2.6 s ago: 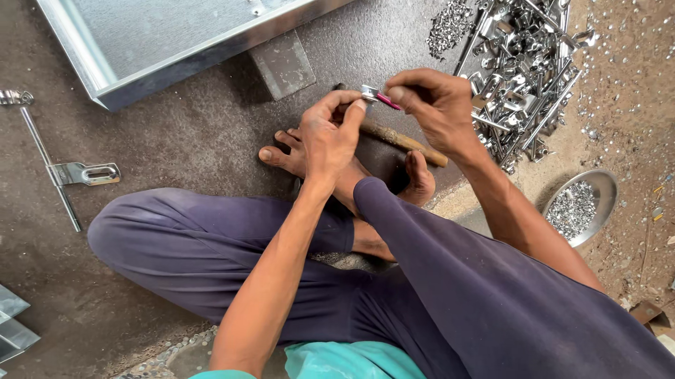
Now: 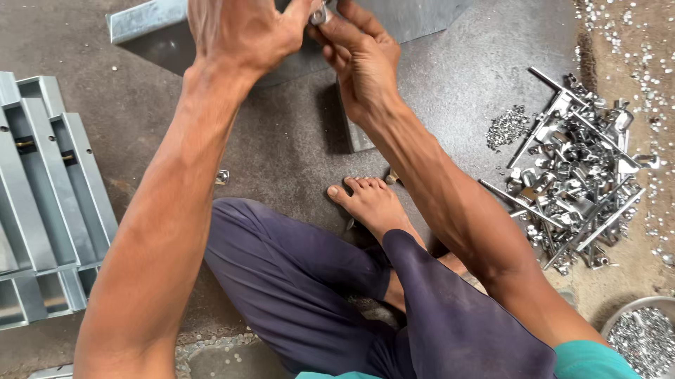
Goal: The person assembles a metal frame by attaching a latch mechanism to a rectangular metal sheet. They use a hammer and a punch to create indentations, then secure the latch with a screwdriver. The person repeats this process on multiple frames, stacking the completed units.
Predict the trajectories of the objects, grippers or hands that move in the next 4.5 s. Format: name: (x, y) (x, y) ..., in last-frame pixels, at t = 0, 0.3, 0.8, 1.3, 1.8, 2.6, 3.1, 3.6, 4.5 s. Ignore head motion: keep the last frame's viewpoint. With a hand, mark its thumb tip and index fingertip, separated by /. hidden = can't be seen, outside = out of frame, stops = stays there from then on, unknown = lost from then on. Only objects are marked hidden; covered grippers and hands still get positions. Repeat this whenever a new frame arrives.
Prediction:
galvanized metal tray panel: (290, 37) (362, 76) (364, 67) (365, 76) (365, 106) (368, 112) (374, 113) (377, 112) (372, 49)
wooden-handled hammer: (392, 177) (392, 177) (392, 177) (392, 177) (412, 182) (392, 161) (546, 234) (420, 182) (415, 189)
left hand: outside/(284, 7) (340, 112)/(335, 93) (334, 114)/(344, 114) (338, 128)/(347, 124) (348, 163)/(349, 153) (353, 162)/(355, 155) (350, 165)/(349, 155) (353, 164)/(352, 153) (305, 59)/(335, 62)
right hand: (330, 19)/(332, 6) (397, 90)/(370, 103) (389, 108)/(390, 114) (403, 117)/(416, 112) (432, 200)/(443, 180) (434, 196)/(441, 211) (438, 202)/(436, 205) (442, 216)/(448, 228) (340, 149)/(346, 124)

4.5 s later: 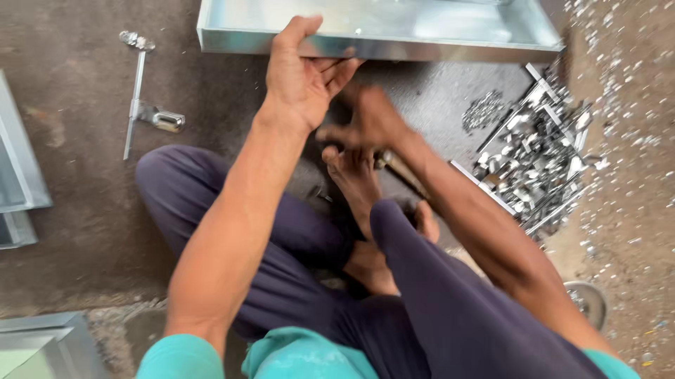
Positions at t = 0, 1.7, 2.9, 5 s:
galvanized metal tray panel: (380, 19) (382, 90) (376, 28) (352, 108)
wooden-handled hammer: (405, 175) (463, 150) (416, 158) (451, 202)
sliding latch bolt with hasp: (139, 109) (139, 109) (139, 109) (267, 84)
left hand: (315, 13)/(344, 25) (294, 87)/(254, 72) (353, 99)/(328, 78) (346, 26)/(359, 26)
right hand: (333, 124)/(340, 98) (339, 161)/(338, 153) (413, 177)/(420, 160) (479, 118)/(486, 113)

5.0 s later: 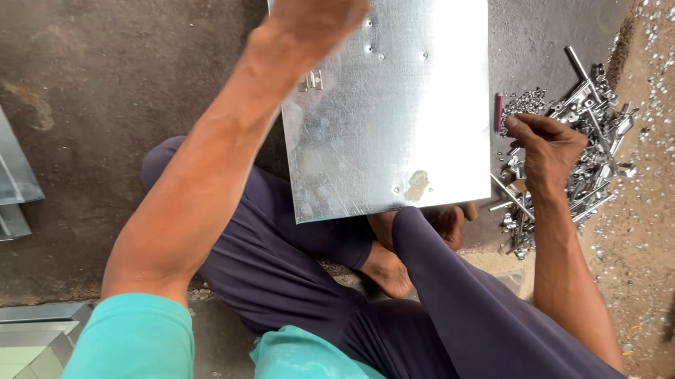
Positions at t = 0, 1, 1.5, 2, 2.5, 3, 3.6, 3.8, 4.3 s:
galvanized metal tray panel: (390, 100) (390, 100) (390, 100) (390, 100) (390, 100) (390, 100) (390, 100) (377, 98) (417, 91)
sliding latch bolt with hasp: (312, 80) (306, 42) (284, 36) (344, 26) (351, 23) (334, 24) (325, 27) (302, 37) (443, 60)
left hand: (391, 6)/(406, 8) (401, 28)/(427, 34) (361, 20)/(375, 12) (363, 32)/(358, 23) (362, 32)/(359, 21) (359, 36)/(358, 28) (357, 33)/(356, 25) (312, 47)/(291, 17) (451, 133)/outside
right hand: (515, 122)/(522, 117) (472, 65)/(477, 67) (467, 65)/(471, 62) (379, 17)/(375, 19) (369, 22)/(385, 29) (378, 41)/(376, 37) (368, 38)/(382, 18) (363, 41)/(358, 14) (490, 19)/outside

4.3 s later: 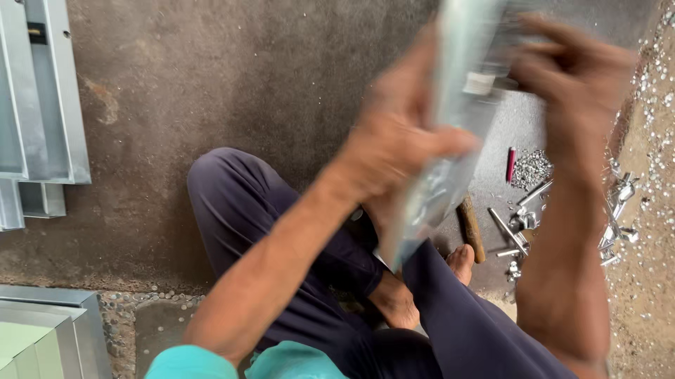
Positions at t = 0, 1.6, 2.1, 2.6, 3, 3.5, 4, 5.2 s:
galvanized metal tray panel: (448, 116) (417, 45) (399, 18) (374, 68) (377, 81) (383, 80) stops
wooden-handled hammer: (469, 223) (469, 223) (469, 223) (499, 201) (484, 204) (496, 170) (484, 132) (491, 136)
sliding latch bolt with hasp: (496, 82) (428, 121) (412, 78) (389, 176) (389, 183) stops
left hand: (484, 149)/(480, 14) (376, 75)/(402, 56) (365, 32)/(390, 22) (373, 121)/(380, 120) (385, 137)/(387, 131) (390, 141)/(385, 138) (390, 135)/(385, 127) (393, 133)/(383, 111)
right hand: (514, 62)/(520, 29) (413, 164)/(451, 112) (427, 65)/(446, 62) (508, 235)/(513, 247) (510, 257)/(499, 243) (503, 228)/(491, 225) (487, 193)/(473, 208) (481, 192)/(473, 206)

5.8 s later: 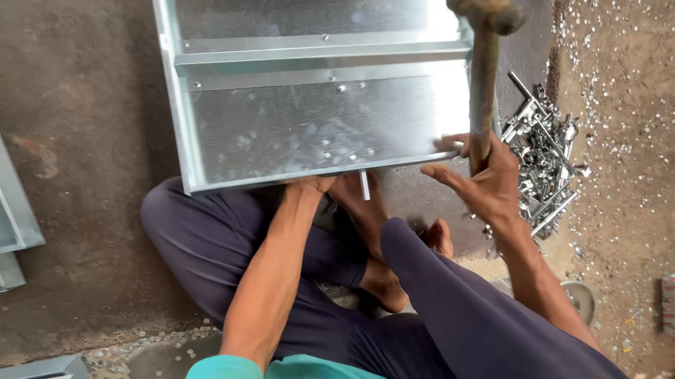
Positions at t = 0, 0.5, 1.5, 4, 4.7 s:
galvanized metal tray panel: (322, 74) (356, 66) (375, 78) outside outside
wooden-handled hammer: (483, 89) (485, 81) (422, 103) (431, 115) (431, 115)
sliding latch bolt with hasp: (365, 185) (376, 170) (389, 160) hidden hidden
left hand: (344, 144)/(328, 121) (365, 140)/(344, 110) (342, 145)/(392, 97) outside outside
right hand: (437, 166)/(457, 160) (441, 145)/(461, 139) (451, 155)/(443, 179) (149, 309)/(108, 302) outside

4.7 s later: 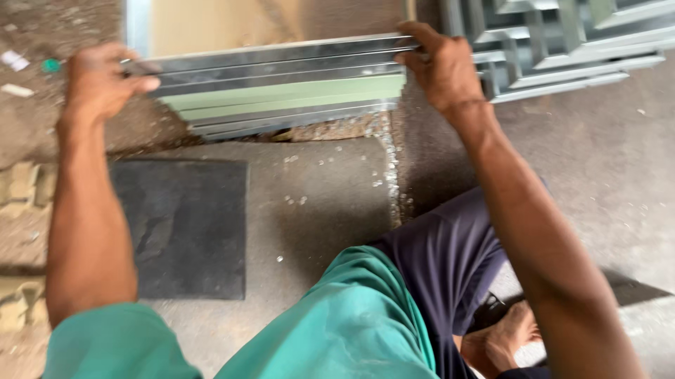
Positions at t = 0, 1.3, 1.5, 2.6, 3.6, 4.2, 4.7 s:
left hand: (144, 78)/(134, 57) outside outside outside outside outside outside
right hand: (395, 51)/(395, 27) outside outside outside (551, 300)/(560, 298) outside outside

